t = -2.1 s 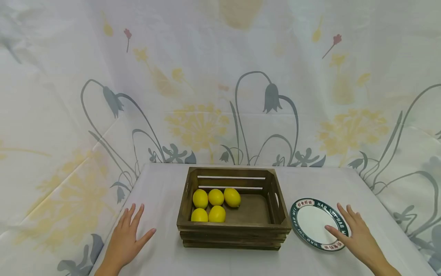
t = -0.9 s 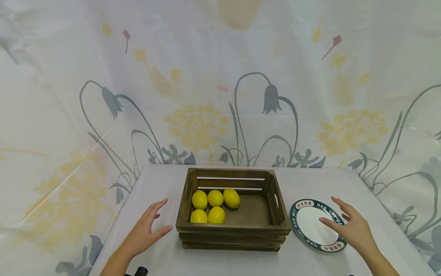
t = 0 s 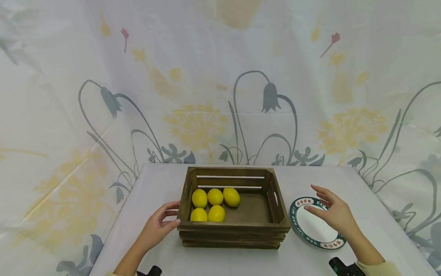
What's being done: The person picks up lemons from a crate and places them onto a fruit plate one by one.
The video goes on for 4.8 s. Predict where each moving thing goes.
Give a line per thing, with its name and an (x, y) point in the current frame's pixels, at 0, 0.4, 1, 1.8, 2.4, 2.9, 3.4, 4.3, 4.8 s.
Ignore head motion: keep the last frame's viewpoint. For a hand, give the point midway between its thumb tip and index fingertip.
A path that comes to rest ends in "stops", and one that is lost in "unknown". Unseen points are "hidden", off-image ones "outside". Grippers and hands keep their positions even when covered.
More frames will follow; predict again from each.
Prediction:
right hand: (309, 195) (303, 191) (292, 182) (275, 175) (260, 171) (252, 169) (243, 174) (233, 191) (233, 203)

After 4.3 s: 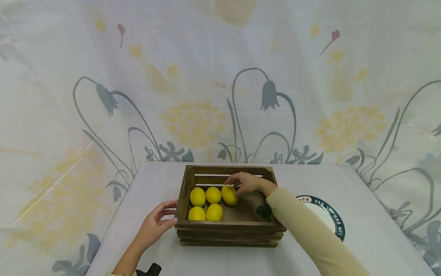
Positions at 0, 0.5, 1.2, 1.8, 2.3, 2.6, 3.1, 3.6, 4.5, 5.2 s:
yellow lemon: (229, 195) (232, 200) (232, 204) (229, 203) (224, 188) (227, 178) (230, 166) (242, 159) (263, 163) (283, 172)
right hand: (232, 190) (231, 202) (233, 203) (230, 202) (226, 188) (228, 178) (232, 166) (244, 159) (265, 163) (284, 171)

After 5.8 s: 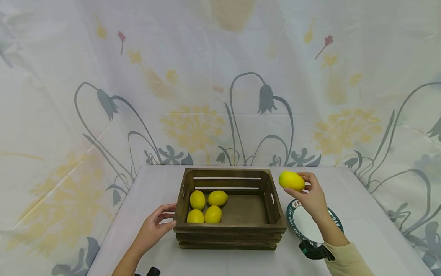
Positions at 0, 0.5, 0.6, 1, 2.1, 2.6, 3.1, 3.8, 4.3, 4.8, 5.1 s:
yellow lemon: (291, 182) (299, 189) (300, 191) (303, 194) (307, 205) stops
right hand: (293, 180) (301, 186) (302, 187) (305, 191) (309, 202) (312, 202) (317, 204) (313, 197) (306, 190) (299, 184) (296, 180)

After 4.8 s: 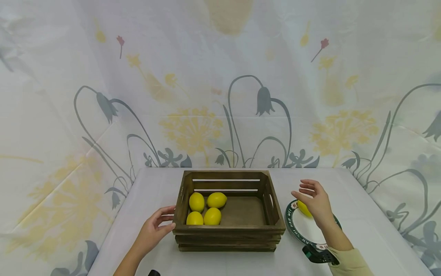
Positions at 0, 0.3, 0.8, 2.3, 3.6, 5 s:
yellow lemon: (216, 200) (216, 200) (216, 200) (216, 200) (216, 200) (226, 203)
right hand: (297, 185) (294, 181) (287, 173) (252, 163) (227, 194) (225, 203)

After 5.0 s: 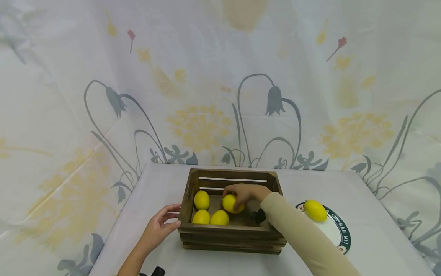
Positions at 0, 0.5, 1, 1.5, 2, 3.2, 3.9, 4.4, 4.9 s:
yellow lemon: (232, 203) (230, 195) (231, 184) (235, 181) (247, 183) (279, 192) (296, 199) (307, 205) (315, 211)
right hand: (230, 203) (228, 193) (228, 182) (233, 179) (244, 182) (276, 188) (293, 195) (304, 201) (312, 206)

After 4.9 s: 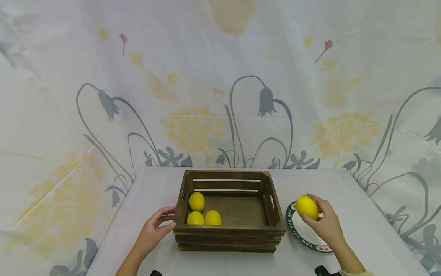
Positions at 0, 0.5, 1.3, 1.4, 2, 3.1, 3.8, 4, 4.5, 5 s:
yellow lemon: (307, 208) (316, 212) (328, 209) (326, 211) (323, 213) (324, 217) (324, 217) (324, 217) (324, 217) hidden
right hand: (305, 203) (314, 207) (329, 204) (328, 206) (326, 208) (323, 190) (310, 181) (305, 180) (293, 174) (282, 168)

